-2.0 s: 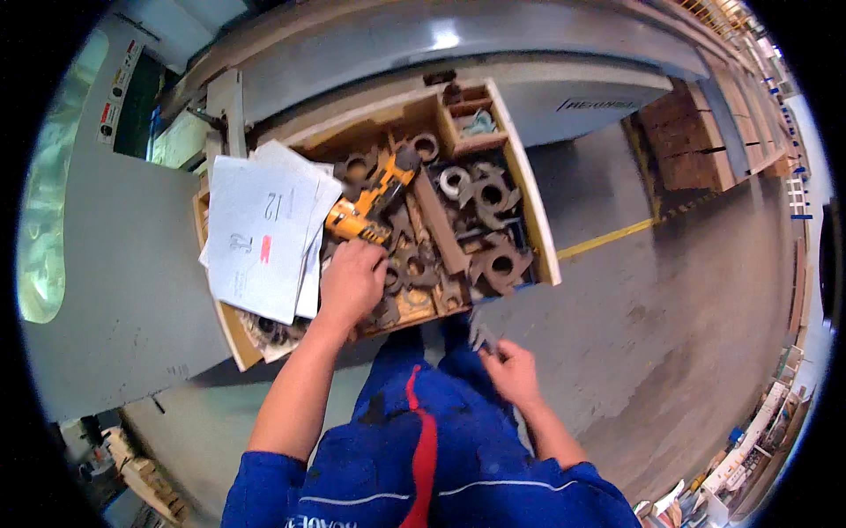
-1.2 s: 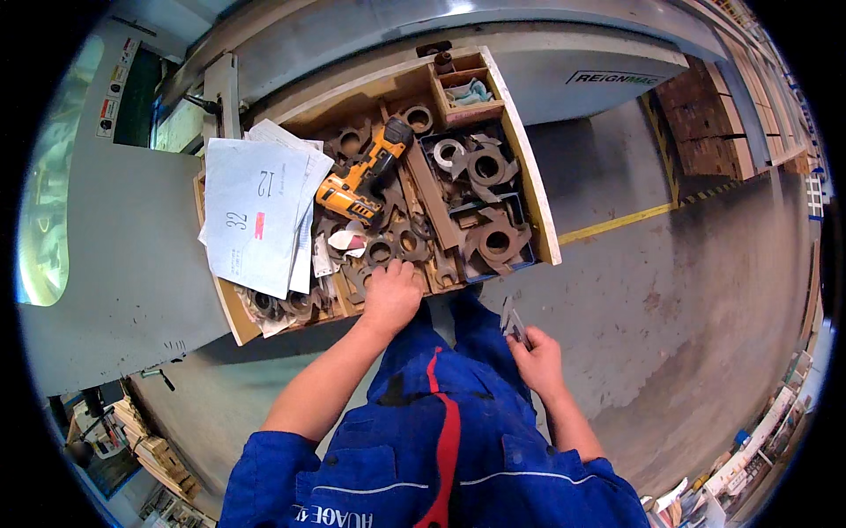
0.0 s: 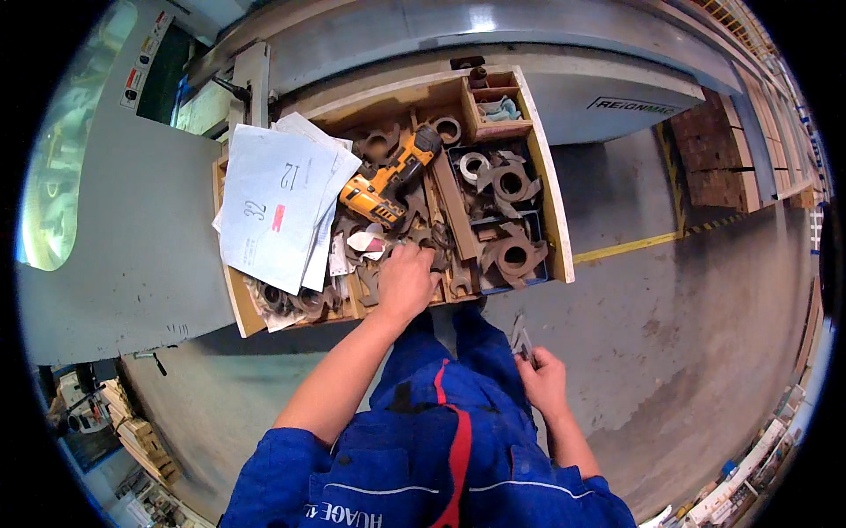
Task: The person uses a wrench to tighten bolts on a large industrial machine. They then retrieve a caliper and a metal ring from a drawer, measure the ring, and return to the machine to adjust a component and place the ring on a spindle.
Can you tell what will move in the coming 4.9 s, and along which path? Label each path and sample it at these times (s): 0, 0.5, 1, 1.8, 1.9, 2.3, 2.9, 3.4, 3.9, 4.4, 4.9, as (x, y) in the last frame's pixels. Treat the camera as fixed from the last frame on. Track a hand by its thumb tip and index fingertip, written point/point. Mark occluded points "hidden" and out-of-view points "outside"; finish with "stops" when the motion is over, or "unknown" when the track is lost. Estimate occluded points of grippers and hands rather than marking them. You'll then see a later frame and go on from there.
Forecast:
steel vernier caliper: (524, 343) (518, 348) (511, 343) (528, 353) (528, 352) (525, 352) (521, 351) (523, 351) (513, 338) (471, 331) (342, 427)
stacked thin metal spacer rings: (426, 281) (426, 281) (426, 281) hidden hidden hidden hidden hidden (423, 286) (384, 387) (343, 452)
thick metal spacer ring: (386, 252) (376, 249) (355, 241) stops
dark metal spacer ring: (424, 247) (398, 254) hidden hidden hidden hidden hidden hidden (397, 259) stops
left hand: (435, 274)/(428, 255) (389, 281)/(385, 262) (402, 272)/(401, 258) (421, 261)/(422, 251) (421, 257)/(421, 249) (421, 250)/(419, 247) (422, 269)/(423, 262) (424, 272)/(422, 266) (410, 284)/(412, 276) (306, 367)/(373, 340) (291, 439)/(306, 395)
right hand: (518, 358)/(527, 364) (514, 360)/(524, 368) (508, 359)/(520, 366) (523, 368)/(529, 376) (523, 366)/(532, 375) (520, 367)/(529, 377) (515, 366)/(526, 376) (518, 367)/(528, 377) (501, 352)/(510, 352) (416, 380)/(418, 372) (348, 443)/(335, 419)

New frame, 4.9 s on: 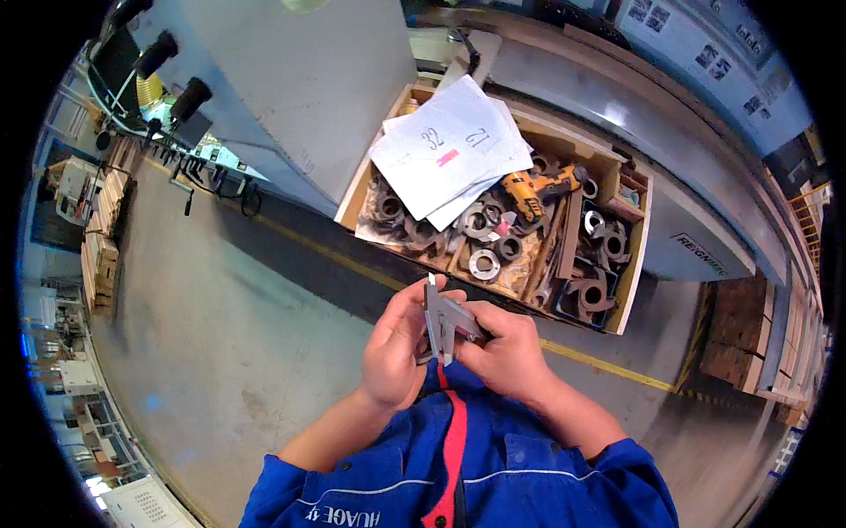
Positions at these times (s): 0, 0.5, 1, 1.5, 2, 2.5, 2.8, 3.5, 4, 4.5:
steel vernier caliper: (452, 319) (303, 338) (277, 336) (272, 331) (254, 347) (242, 354) (243, 353) (242, 351) (236, 314) (226, 201)
stacked thin metal spacer rings: (424, 348) (283, 362) (264, 361) (243, 383) (236, 391) (236, 389) (237, 387) (242, 387) (208, 397) (169, 338)
left hand: (403, 300)/(437, 276) (262, 331)/(296, 293) (263, 368)/(278, 328) (253, 388)/(246, 341) (242, 404)/(240, 351) (246, 405)/(244, 359) (247, 403)/(243, 359) (249, 401)/(248, 365) (200, 392)/(212, 373) (172, 322)/(178, 311)
right hand: (446, 337)/(449, 310) (302, 355)/(297, 345) (273, 368)/(273, 351) (283, 360)/(266, 310) (276, 367)/(242, 320) (271, 374)/(239, 329) (272, 373)/(241, 328) (268, 369)/(238, 327) (240, 324)/(242, 301) (228, 211)/(241, 203)

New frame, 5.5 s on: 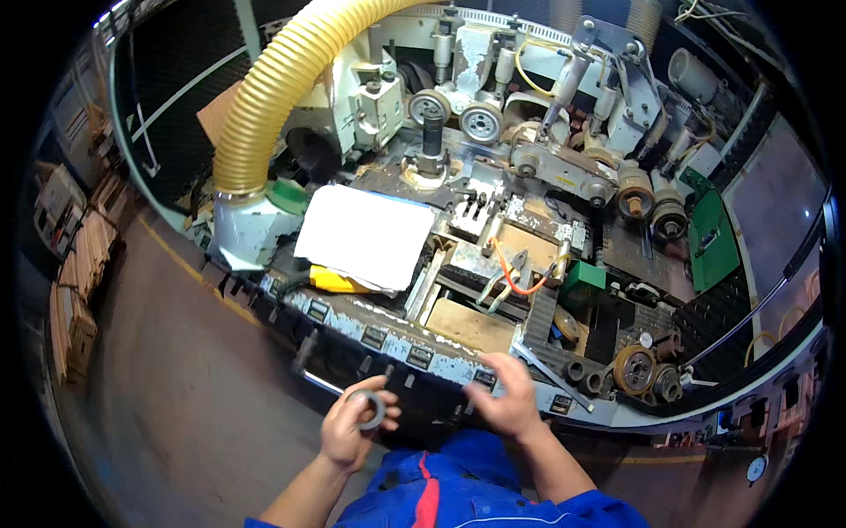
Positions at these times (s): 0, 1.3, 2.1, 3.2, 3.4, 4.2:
stacked thin metal spacer rings: (366, 409) (469, 161) (461, 163) (455, 157) stops
steel crank wrench: (321, 383) (321, 383) (321, 383) (321, 383) (321, 383) (319, 404)
left hand: (360, 395)/(381, 382) (412, 205)/(400, 185) (409, 206)/(398, 188) (341, 243)/(340, 226) (296, 296)/(295, 274) (308, 286)/(303, 246)
right hand: (472, 388)/(487, 360) (463, 163)/(465, 148) (459, 168)/(453, 154) (406, 366)/(409, 350) (381, 432)/(389, 418) (331, 399)/(340, 401)

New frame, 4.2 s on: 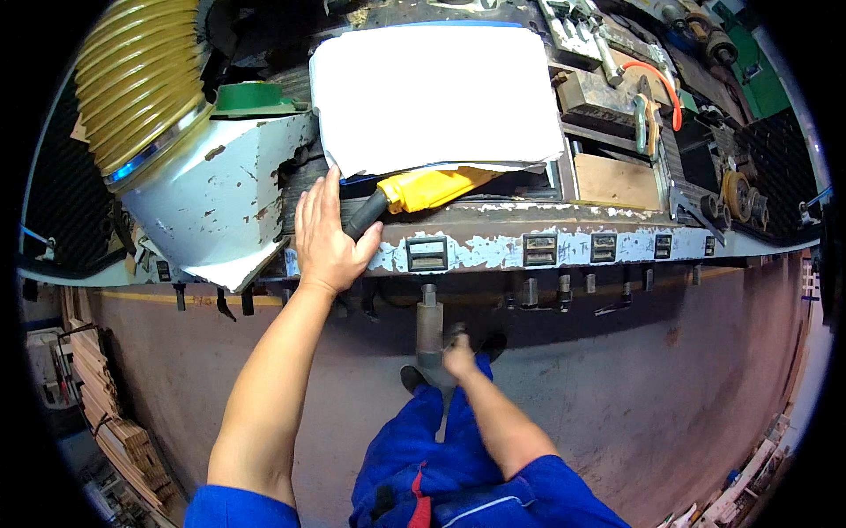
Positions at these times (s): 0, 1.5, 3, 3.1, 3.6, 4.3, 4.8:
steel crank wrench: (439, 363) (485, 384) (465, 379) (457, 383) (455, 374) (446, 382) (473, 378)
left hand: (375, 224)/(335, 164) (373, 225)/(335, 164) (366, 229)/(330, 169) (358, 235)/(323, 176) (346, 248)/(315, 189) (354, 248)/(326, 186) (364, 222)/(333, 168)
right hand: (441, 344)/(448, 339) (521, 426)/(531, 406) (493, 434)/(511, 382) (503, 434)/(509, 376) (523, 430)/(495, 355) (499, 413)/(483, 386) (504, 416)/(519, 383)

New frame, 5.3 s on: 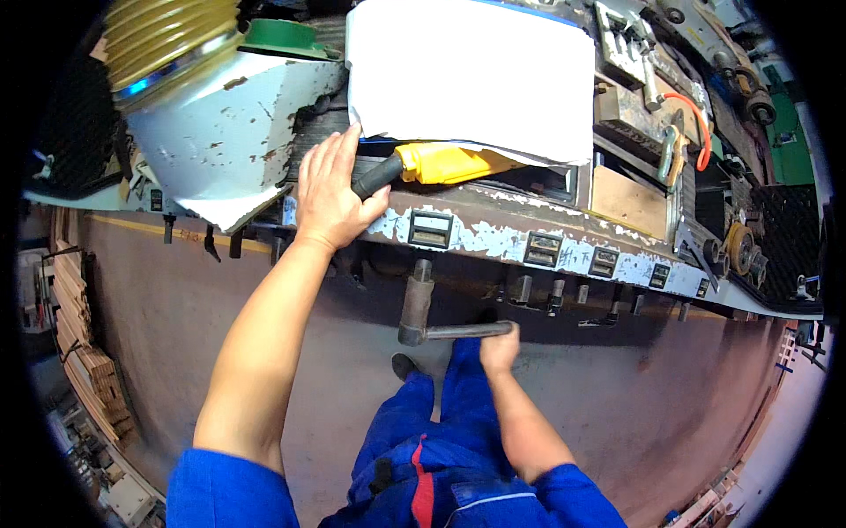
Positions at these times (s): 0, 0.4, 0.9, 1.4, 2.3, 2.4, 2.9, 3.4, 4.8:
steel crank wrench: (457, 331) (403, 342) (378, 375) (404, 376) (404, 376) (404, 376) (404, 376) (404, 376) (384, 326)
left hand: (376, 187)/(354, 122) (376, 189)/(353, 124) (375, 191)/(352, 125) (376, 188)/(350, 122) (365, 217)/(339, 153) (366, 215)/(338, 152) (363, 216)/(339, 152) (371, 209)/(350, 136) (381, 328)/(352, 312)
right hand: (491, 325)/(503, 321) (351, 308)/(353, 315) (313, 469)/(338, 455) (580, 339)/(590, 298) outside outside outside outside (616, 51)/(641, 27)

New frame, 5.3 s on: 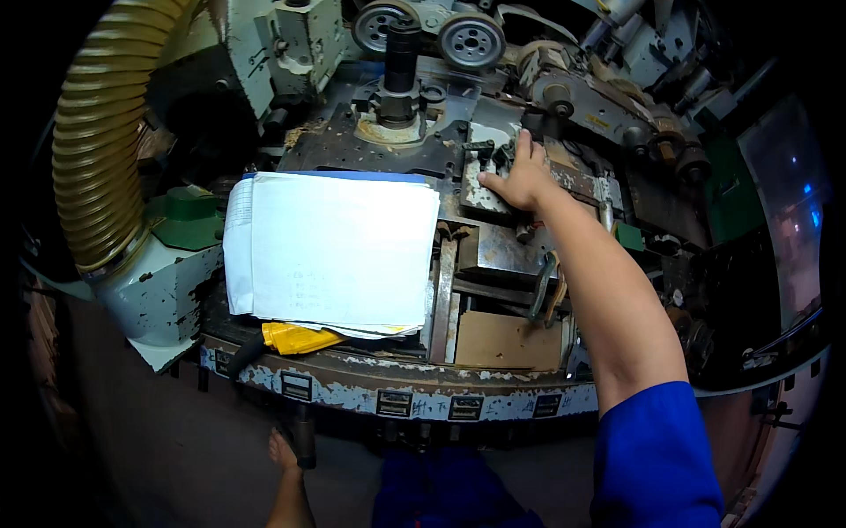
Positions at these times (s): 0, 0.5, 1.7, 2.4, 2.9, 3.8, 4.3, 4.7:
steel crank wrench: (296, 446) (320, 456) (278, 492) hidden hidden (241, 490) (241, 489) (252, 483)
left hand: (302, 439)/(272, 427) (375, 460)/(355, 453) (277, 526)/(245, 505) (244, 521)/(222, 510) (217, 489)/(210, 489) (229, 455)/(226, 454) (232, 455)/(229, 455) (236, 450)/(231, 448)
right hand: (483, 178)/(530, 131) (481, 178)/(527, 131) (531, 184)/(543, 139) (560, 201)/(565, 160) (557, 199)/(563, 158) unknown

